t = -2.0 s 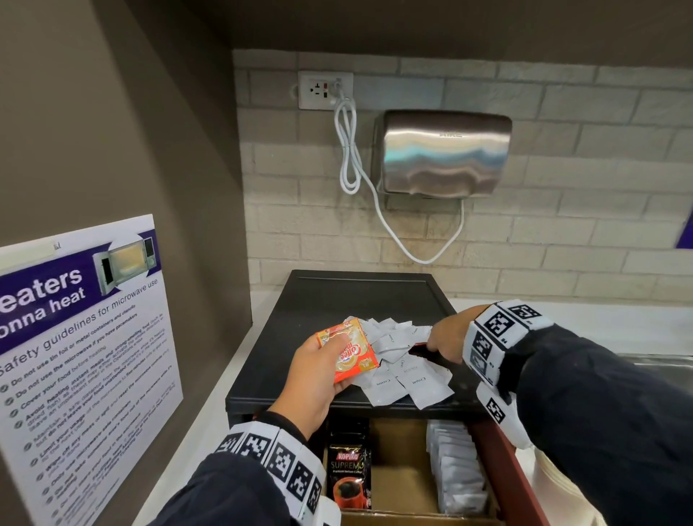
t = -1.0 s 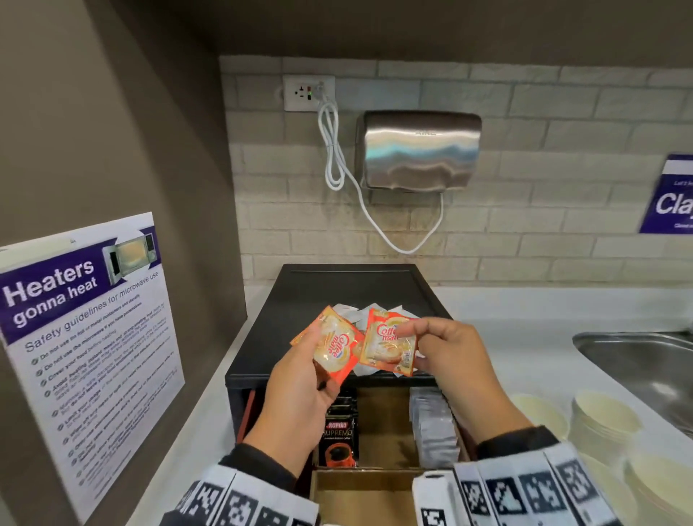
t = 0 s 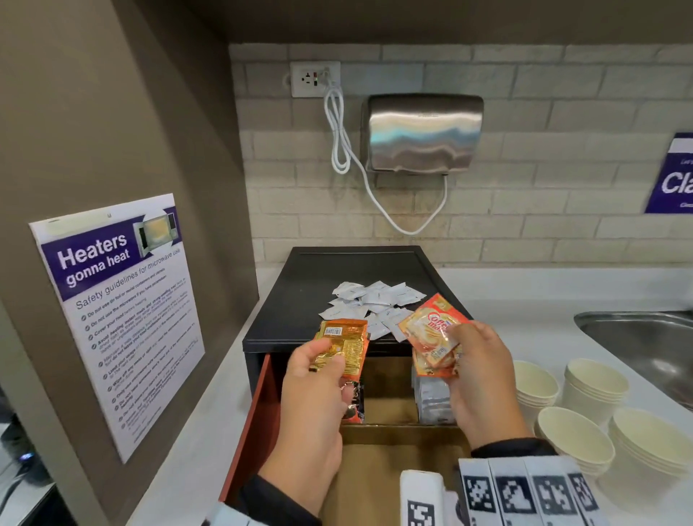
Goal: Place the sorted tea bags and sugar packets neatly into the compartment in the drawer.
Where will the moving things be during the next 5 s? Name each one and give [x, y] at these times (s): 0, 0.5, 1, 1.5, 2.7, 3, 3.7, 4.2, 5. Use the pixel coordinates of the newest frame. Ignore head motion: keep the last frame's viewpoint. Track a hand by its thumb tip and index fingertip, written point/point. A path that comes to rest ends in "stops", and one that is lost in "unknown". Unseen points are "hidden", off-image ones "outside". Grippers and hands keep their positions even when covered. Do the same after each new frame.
orange Coffee-mate creamer packets: [433, 334] [363, 351] [370, 365] [396, 361] [377, 369] [366, 387] [359, 390] [366, 395] [375, 388]
left hand: [337, 349]/[330, 331] [352, 351]/[333, 325] [341, 361]/[352, 369] [334, 347]/[306, 309] [346, 349]/[353, 336] [354, 358]/[339, 331] [370, 389]/[360, 354] [369, 381]/[387, 380] [369, 384]/[396, 385]
right hand: [448, 324]/[447, 320] [399, 353]/[422, 315] [392, 336]/[371, 355] [395, 350]/[389, 345] [398, 359]/[389, 351] [359, 361]/[356, 357] [343, 395]/[351, 331] [345, 423]/[353, 328] [343, 423]/[335, 348]

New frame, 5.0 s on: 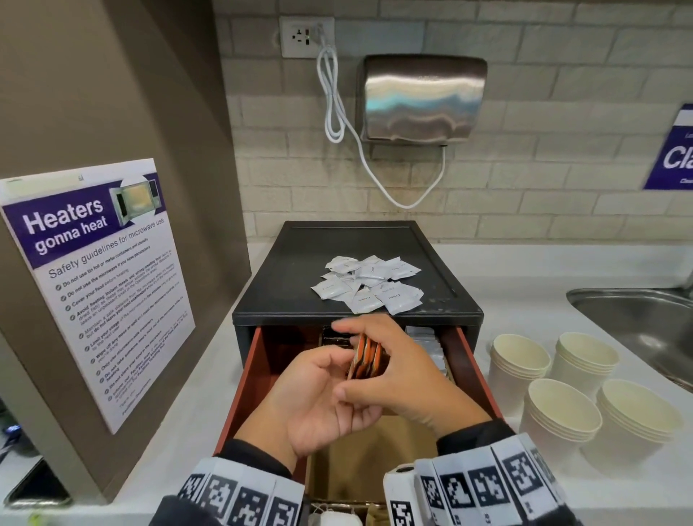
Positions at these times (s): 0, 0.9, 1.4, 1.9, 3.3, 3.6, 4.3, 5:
orange Coffee-mate creamer packets: [367, 359] [431, 434] [432, 438] stops
bunch of white sugar packets: [368, 283] [368, 283] [368, 283] [368, 283] [364, 287] [355, 289] [353, 284] [400, 236]
left hand: [361, 356]/[388, 357] [435, 442]/[441, 435] unknown
right hand: [334, 394]/[326, 319] [477, 367]/[479, 364] [470, 370]/[468, 364] [469, 360]/[467, 352] [343, 300]/[369, 258] [344, 298]/[372, 253] [372, 286]/[370, 283] [388, 244]/[387, 231]

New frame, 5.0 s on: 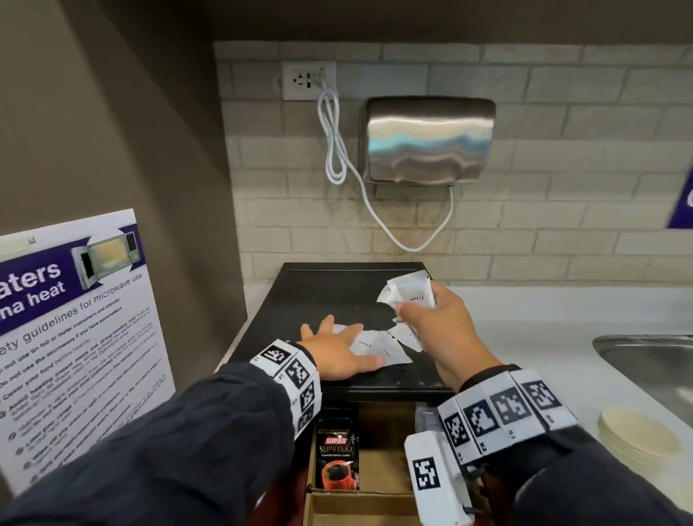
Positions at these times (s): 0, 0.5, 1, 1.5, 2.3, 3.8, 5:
bunch of white sugar packets: [408, 295] [426, 323] [446, 342] [471, 358] [477, 366] [365, 426] [352, 439]
left hand: [383, 360]/[359, 326] [348, 333]/[339, 330] [328, 308]/[318, 316] [380, 336]/[380, 322] [382, 341]/[376, 335] [358, 433]/[376, 391] [344, 411]/[344, 395]
right hand: [395, 305]/[393, 290] [405, 329]/[411, 310] [424, 348]/[423, 333] [442, 359]/[444, 343] [447, 364]/[453, 351] [364, 413]/[355, 391] [351, 443]/[341, 435]

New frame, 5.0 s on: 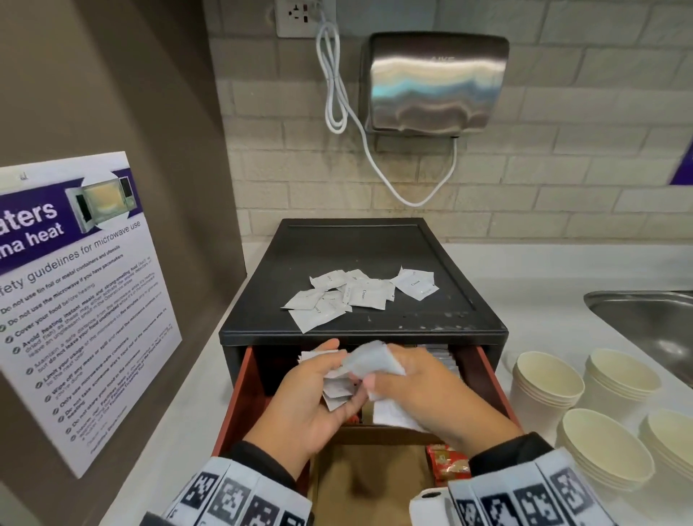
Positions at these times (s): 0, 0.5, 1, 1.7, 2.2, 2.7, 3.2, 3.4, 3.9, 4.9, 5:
bunch of white sugar packets: [357, 376] [363, 371] [352, 383] [371, 391] [358, 369] [354, 373] [365, 371] [365, 366] [360, 373] [279, 331] [267, 331]
left hand: [350, 352]/[349, 338] [364, 354]/[359, 326] [357, 369]/[358, 349] [388, 369]/[383, 355] [372, 364]/[356, 344] [369, 356]/[366, 323] [373, 360]/[374, 336] [390, 384]/[386, 340] [373, 387]/[371, 354] [296, 320]/[286, 299] [285, 326]/[267, 303]
right hand: [357, 379]/[347, 373] [353, 387]/[356, 387] [357, 377]/[346, 369] [388, 325]/[389, 329] [401, 322]/[393, 333] [365, 370]/[361, 356] [364, 373]/[378, 322] [367, 347]/[371, 344] [377, 354]/[373, 342] [316, 309]/[320, 283] [295, 324]/[301, 277]

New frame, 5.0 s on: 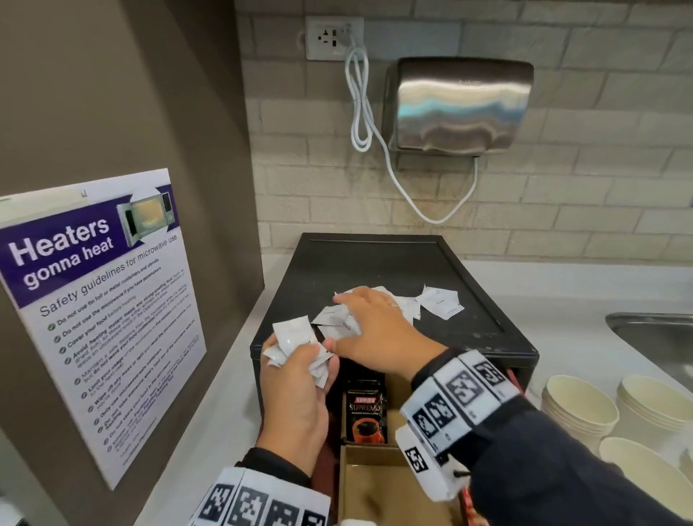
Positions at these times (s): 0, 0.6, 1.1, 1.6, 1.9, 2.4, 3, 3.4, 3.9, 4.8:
bunch of white sugar packets: [299, 347] [305, 349] [345, 373] [314, 348] [316, 347] [333, 344] [351, 359] [333, 358] [353, 357] [327, 359]
left hand: [316, 343]/[299, 319] [318, 362]/[302, 339] [344, 327]/[361, 337] [328, 347]/[325, 325] [329, 343]/[321, 319] [346, 344]/[333, 319] [328, 319]/[363, 329] [352, 355]/[355, 329] [366, 357]/[361, 328] [361, 352]/[350, 322]
right hand: [325, 341]/[330, 293] [365, 333]/[344, 342] [345, 341]/[318, 326] [341, 345]/[331, 339] [328, 342]/[324, 333] [367, 320]/[346, 302] [380, 322]/[374, 329] [377, 344]/[369, 342] [390, 355]/[372, 340] [355, 366]/[333, 363]

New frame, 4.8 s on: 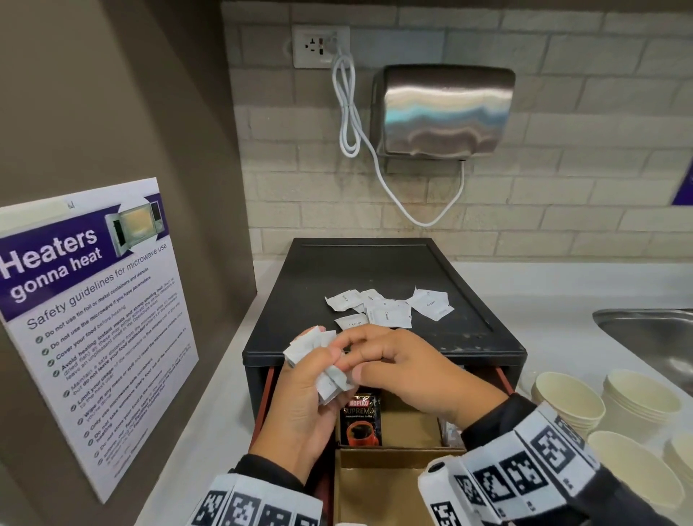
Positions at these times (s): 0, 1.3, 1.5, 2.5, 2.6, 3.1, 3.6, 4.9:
bunch of white sugar packets: [319, 363] [313, 361] [316, 361] [312, 363] [313, 365] [374, 387] [374, 374] [365, 374]
left hand: [352, 355]/[342, 326] [331, 348]/[316, 324] [333, 350]/[322, 328] [331, 352]/[320, 334] [332, 353]/[320, 335] [373, 357]/[373, 345] [366, 357]/[365, 337] [353, 359]/[340, 332]
right hand: [347, 369]/[326, 367] [364, 301]/[394, 307] [336, 307]/[371, 287] [372, 342]/[359, 332] [389, 322]/[379, 307] [373, 384]/[376, 368] [386, 381]/[388, 346] [378, 372]/[371, 367]

